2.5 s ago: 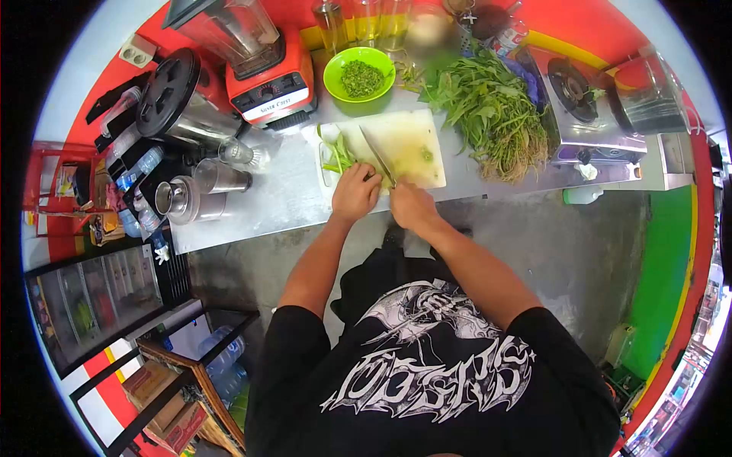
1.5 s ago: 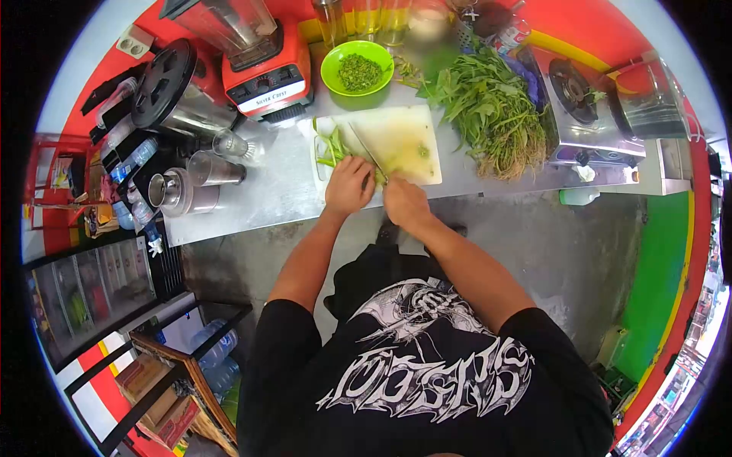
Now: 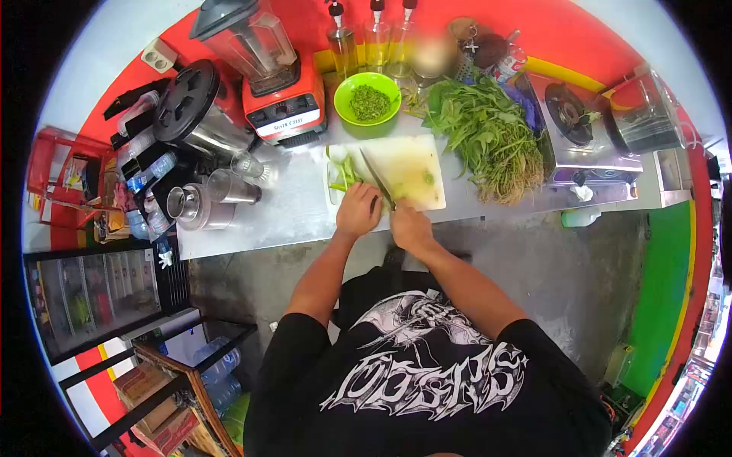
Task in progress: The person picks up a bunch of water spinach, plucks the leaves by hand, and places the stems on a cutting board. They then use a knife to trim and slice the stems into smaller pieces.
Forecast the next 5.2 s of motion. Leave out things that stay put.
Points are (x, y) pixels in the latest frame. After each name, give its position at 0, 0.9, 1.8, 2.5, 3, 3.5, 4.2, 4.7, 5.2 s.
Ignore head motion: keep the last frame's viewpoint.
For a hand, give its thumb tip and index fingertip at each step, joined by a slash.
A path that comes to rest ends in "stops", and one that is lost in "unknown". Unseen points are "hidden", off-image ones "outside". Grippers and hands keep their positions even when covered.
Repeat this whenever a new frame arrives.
kitchen knife: (380, 183) (426, 178) (423, 184) (413, 182) (410, 184) (407, 183) (408, 186) (410, 190) (411, 192)
small bunch of green water spinach stems: (385, 205) (391, 194) (362, 205) (391, 202) (392, 200) (390, 199) (393, 200) (396, 202) (394, 206)
left hand: (379, 198)/(378, 193) (394, 191)/(390, 178) (356, 205)/(347, 198) (386, 203)/(384, 198) (386, 202)/(384, 197) (385, 202)/(383, 196) (386, 202)/(383, 194) (385, 200)/(387, 196) (386, 210)/(388, 209)
right hand: (395, 211)/(402, 207) (442, 200)/(450, 195) (444, 204)/(450, 204) (429, 208)/(432, 202) (424, 219)/(431, 213) (423, 220)/(426, 212) (427, 222)/(429, 212) (428, 227)/(429, 218) (418, 221)/(429, 217)

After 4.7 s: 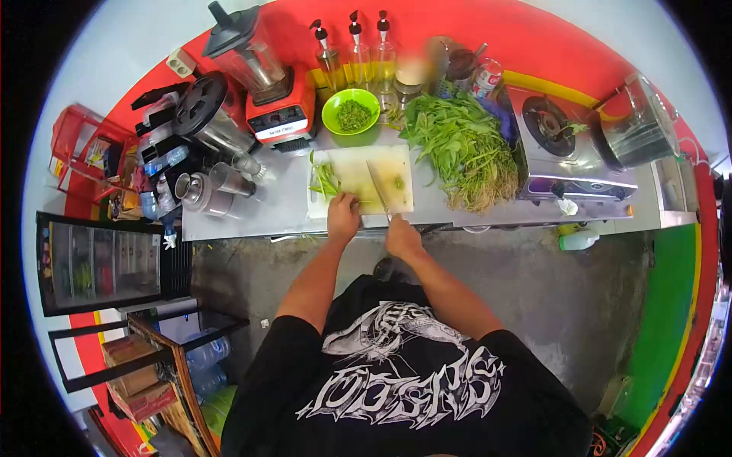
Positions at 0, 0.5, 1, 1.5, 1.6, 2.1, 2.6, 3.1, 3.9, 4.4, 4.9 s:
kitchen knife: (380, 193) (380, 195) (375, 190) (372, 185) (373, 184) (372, 181) (366, 179) (367, 181) (365, 187) (364, 184) (362, 180)
right hand: (394, 227)/(397, 220) (384, 221)/(397, 219) (381, 214)/(394, 212) (376, 211)/(388, 210) (376, 212)/(388, 212) (372, 209)/(386, 205) (370, 206)/(380, 205) (369, 208)/(382, 205) (367, 214)/(377, 215) (366, 210)/(379, 212) (367, 208)/(378, 208)

